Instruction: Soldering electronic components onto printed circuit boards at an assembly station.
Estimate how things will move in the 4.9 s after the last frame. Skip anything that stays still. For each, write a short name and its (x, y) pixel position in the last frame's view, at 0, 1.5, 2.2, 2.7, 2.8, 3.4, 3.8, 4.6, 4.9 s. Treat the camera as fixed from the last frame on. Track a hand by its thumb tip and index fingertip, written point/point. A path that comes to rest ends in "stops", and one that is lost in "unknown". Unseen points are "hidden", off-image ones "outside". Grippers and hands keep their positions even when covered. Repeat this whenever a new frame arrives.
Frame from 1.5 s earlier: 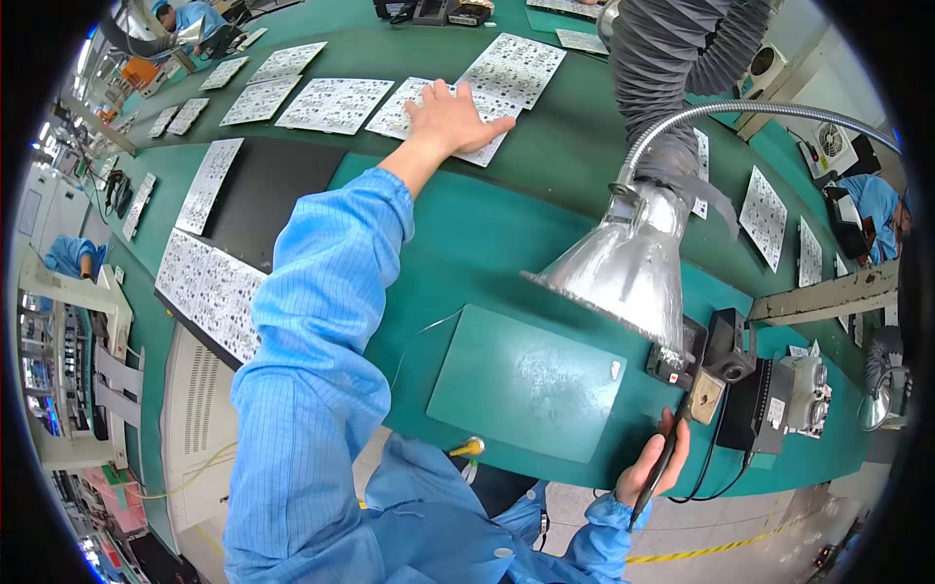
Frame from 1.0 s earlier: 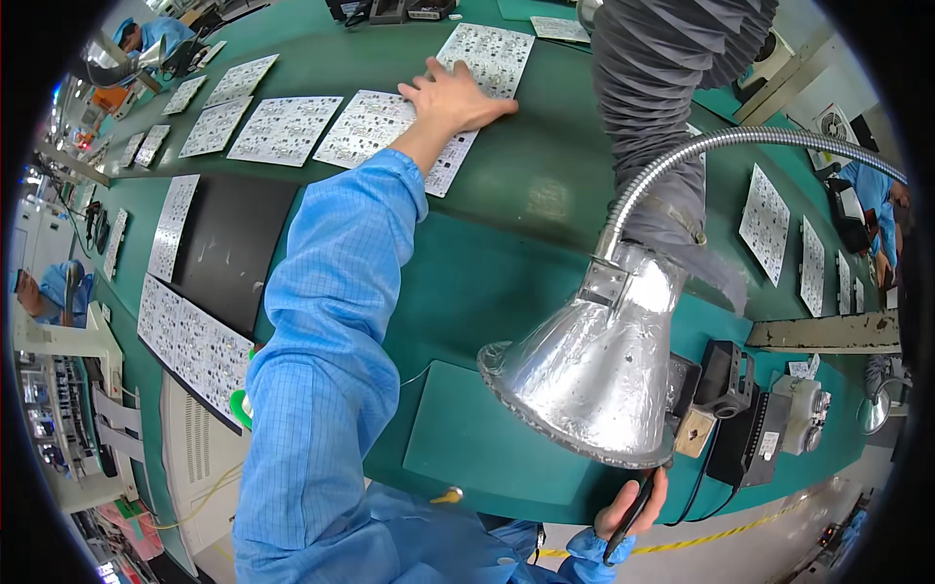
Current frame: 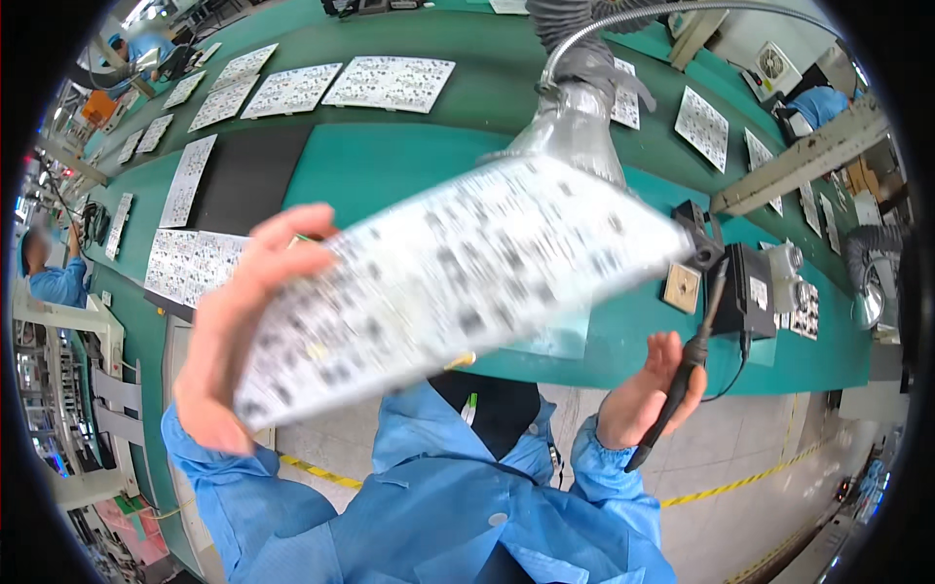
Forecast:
white printed circuit board panel: (460, 277) (522, 306) (498, 292) stops
black-handled soldering iron: (690, 365) (620, 322) (513, 378) (502, 373) (502, 373) (497, 372) (499, 371) (494, 369) (505, 367)
thin solder wire: hidden (322, 313) (342, 348) stops
left hand: (241, 453)/(328, 261) (405, 271)/(411, 274) (427, 348)/(425, 345) (430, 342)/(426, 341) (432, 341)/(425, 342) (428, 341)/(425, 340) stops
right hand: (654, 404)/(700, 363) (601, 333)/(623, 303) (509, 391)/(510, 382) (500, 391)/(492, 379) (499, 392)/(490, 378) (494, 391)/(487, 378) (495, 387)/(502, 375) (489, 380)/(498, 372) (498, 379)/(512, 372)

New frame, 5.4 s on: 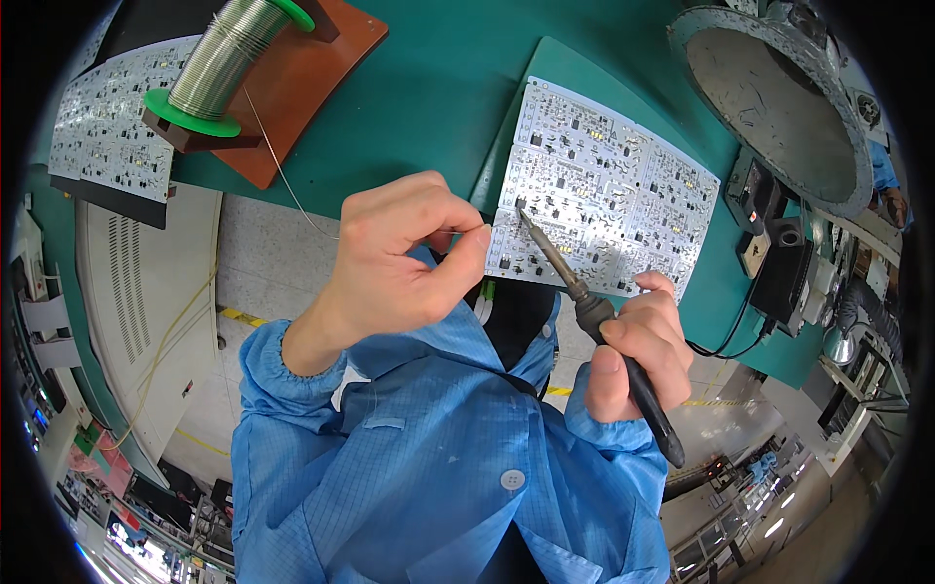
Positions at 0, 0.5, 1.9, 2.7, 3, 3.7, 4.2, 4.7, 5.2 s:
white printed circuit board panel: (602, 191) (602, 191) (589, 220) (603, 226) stops
black-handled soldering iron: (602, 324) (596, 323) (714, 287) (618, 336) (616, 334) (627, 320) (616, 309) (615, 313) (661, 311)
thin solder wire: (310, 219) (310, 220) (323, 232) (331, 212) (330, 211) (329, 208) (330, 208) (330, 209) (343, 193)
left hand: (467, 232)/(470, 237) (473, 230)/(476, 232) (485, 218)/(483, 216) (492, 240)/(502, 231) (496, 241)/(503, 233) (487, 217)/(498, 210) (500, 208)/(505, 202) (487, 217)/(495, 211) (512, 219)/(527, 210)
right hand: (591, 347)/(607, 327) (583, 344)/(599, 327) (667, 292)/(724, 277) (600, 352)/(608, 340) (603, 355)/(607, 340) (610, 343)/(617, 323) (598, 326)/(606, 310) (599, 330)/(605, 317) (652, 332)/(659, 316)

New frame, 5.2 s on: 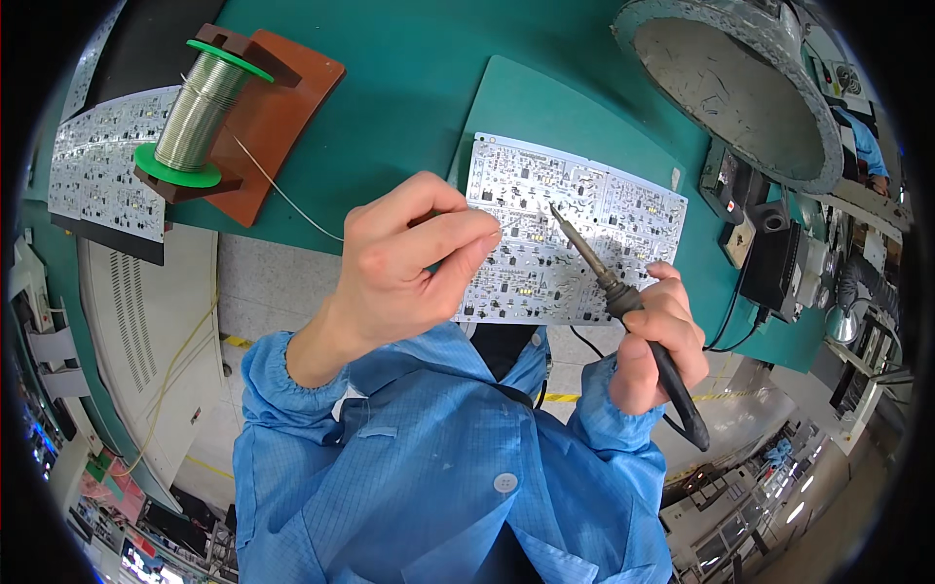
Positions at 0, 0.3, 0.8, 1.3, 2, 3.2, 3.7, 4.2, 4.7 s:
white printed circuit board panel: (573, 232) (573, 232) (573, 232) (573, 232) (573, 232) (573, 232) (543, 222) (552, 224) (552, 224)
black-handled soldering iron: (631, 312) (622, 306) (586, 258) (598, 257) (581, 261) (714, 269) (670, 275) (688, 300) (637, 353)
thin solder wire: (318, 226) (303, 220) (307, 211) (301, 216) (300, 218) (296, 237) (266, 228) (316, 252) (378, 234)
left hand: (477, 236)/(489, 226) (466, 207)/(471, 199) (468, 174)/(472, 164) (456, 184)/(461, 178) (460, 183)/(463, 171) (423, 204)/(428, 199) (380, 189)/(390, 183) (468, 259)/(483, 247) (530, 277)/(543, 275)
right hand: (622, 334)/(630, 317) (607, 323)/(616, 306) (568, 269)/(577, 250) (584, 274)/(591, 251) (566, 277)/(574, 254) (694, 261)/(723, 242) (626, 276)/(675, 250) (661, 336)/(686, 286) (625, 371)/(627, 353)

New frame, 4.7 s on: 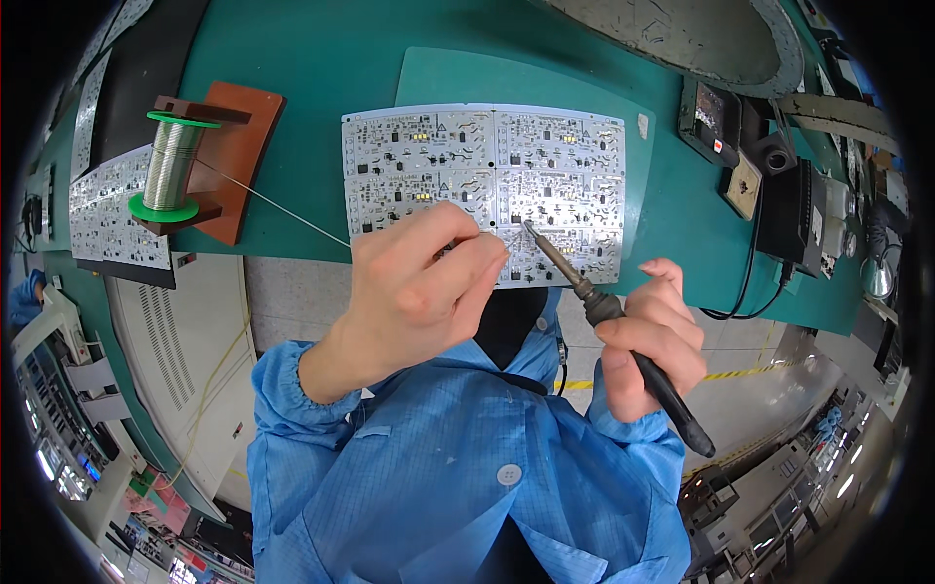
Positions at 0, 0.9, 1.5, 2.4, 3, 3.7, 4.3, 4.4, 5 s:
black-handled soldering iron: (614, 324) (608, 321) (628, 296) (636, 252) (620, 209) (689, 235) (681, 226) (659, 236) (650, 245)
thin solder wire: (329, 235) (327, 232) (320, 206) (308, 174) (317, 143) (255, 178) (254, 228) (255, 227) (233, 213)
left hand: (489, 255)/(496, 250) (492, 260)/(497, 250) (478, 219)/(488, 213) (476, 179)/(480, 175) (486, 136)/(491, 131) (403, 147)/(410, 139) (340, 204)/(340, 198) (339, 199)/(341, 193) (297, 174)/(305, 149)
right hand: (601, 345)/(602, 325) (596, 343)/(598, 323) (619, 319)/(621, 298) (630, 267)/(631, 249) (611, 221)/(614, 202) (678, 249)/(681, 224) (649, 236)/(677, 202) (626, 246)/(657, 214) (617, 247)/(651, 216)

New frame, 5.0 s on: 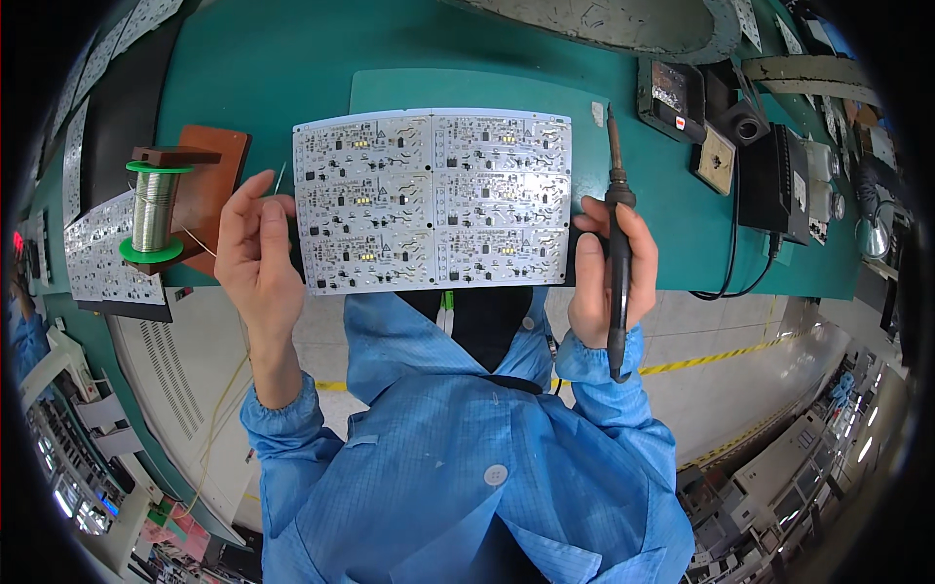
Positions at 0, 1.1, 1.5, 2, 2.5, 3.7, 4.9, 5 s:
white printed circuit board panel: (432, 200) (434, 199) (415, 224) (433, 279) (436, 304) (444, 302) (492, 279) (489, 277)
black-handled soldering iron: (619, 234) (610, 215) (671, 227) (681, 251) (654, 251) (660, 258) (674, 250) (676, 247)
thin solder wire: (209, 251) (170, 295) stops
left hand: (269, 205)/(273, 181) (329, 205)/(312, 192) (261, 255)/(195, 220) (315, 292)/(228, 288) (302, 295)/(226, 293) (343, 267)/(266, 205) (385, 267)/(318, 201) (380, 266)/(313, 203)
right hand: (586, 239)/(617, 203) (563, 228)/(606, 186) (589, 232)/(686, 207) (627, 274)/(698, 232) (573, 288)/(608, 255) (596, 288)/(627, 263) (633, 279)/(650, 241) (633, 280)/(649, 241)

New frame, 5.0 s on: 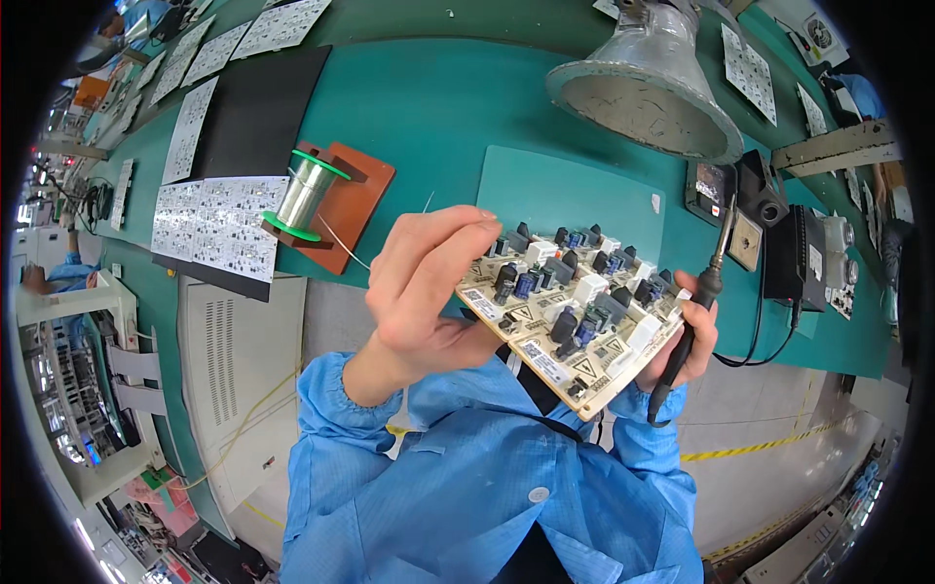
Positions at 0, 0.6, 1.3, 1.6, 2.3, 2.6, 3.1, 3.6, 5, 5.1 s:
white printed circuit board panel: (573, 310) (555, 298) (538, 282) (523, 281) (511, 303) (500, 304) (342, 5) (408, 5) hidden hidden
black-handled soldering iron: (704, 301) (699, 299) (690, 294) (674, 292) stops
left hand: (506, 283)/(492, 223) (486, 274)/(468, 215) (486, 278)/(429, 209) (499, 291)/(420, 245) (442, 266)/(370, 230) (437, 273)/(365, 228) (270, 14)/(247, 13) (428, 2)/outside (189, 193)/(169, 208) (183, 188)/(164, 204)
right hand: (672, 324)/(685, 298) (660, 319)/(680, 300) (643, 313)/(665, 295) (614, 311)/(642, 299) (627, 314)/(664, 264) (599, 313)/(662, 285) (638, 298)/(674, 283) (641, 305)/(678, 284) (652, 275)/(680, 258) (650, 272)/(677, 255)

